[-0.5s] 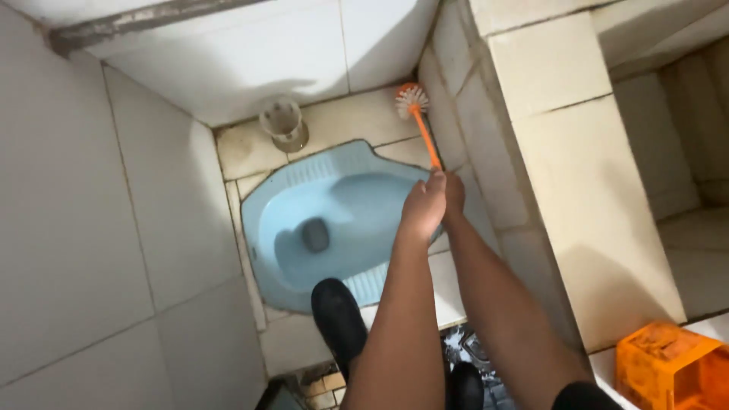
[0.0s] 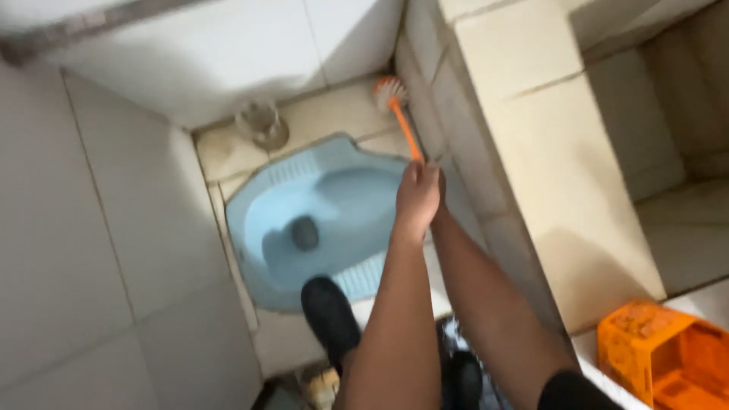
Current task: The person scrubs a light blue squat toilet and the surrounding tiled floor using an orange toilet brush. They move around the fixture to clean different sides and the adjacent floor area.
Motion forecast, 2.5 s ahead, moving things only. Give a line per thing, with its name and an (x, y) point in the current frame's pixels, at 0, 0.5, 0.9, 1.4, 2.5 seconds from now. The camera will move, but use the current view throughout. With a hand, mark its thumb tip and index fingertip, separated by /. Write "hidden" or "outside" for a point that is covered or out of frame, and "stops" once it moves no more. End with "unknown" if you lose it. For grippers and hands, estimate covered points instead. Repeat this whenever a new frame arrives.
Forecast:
orange toilet brush: (402, 121) (406, 123) (409, 110) (408, 142) (428, 194)
left hand: (434, 163)/(426, 164) (436, 171)/(426, 170) (438, 177)/(428, 172) (441, 187)/(436, 189) (469, 262)/(449, 252)
right hand: (423, 165)/(422, 167) (418, 170)/(421, 181) (419, 183)/(421, 186) (421, 194)/(424, 196) (454, 273)/(454, 277)

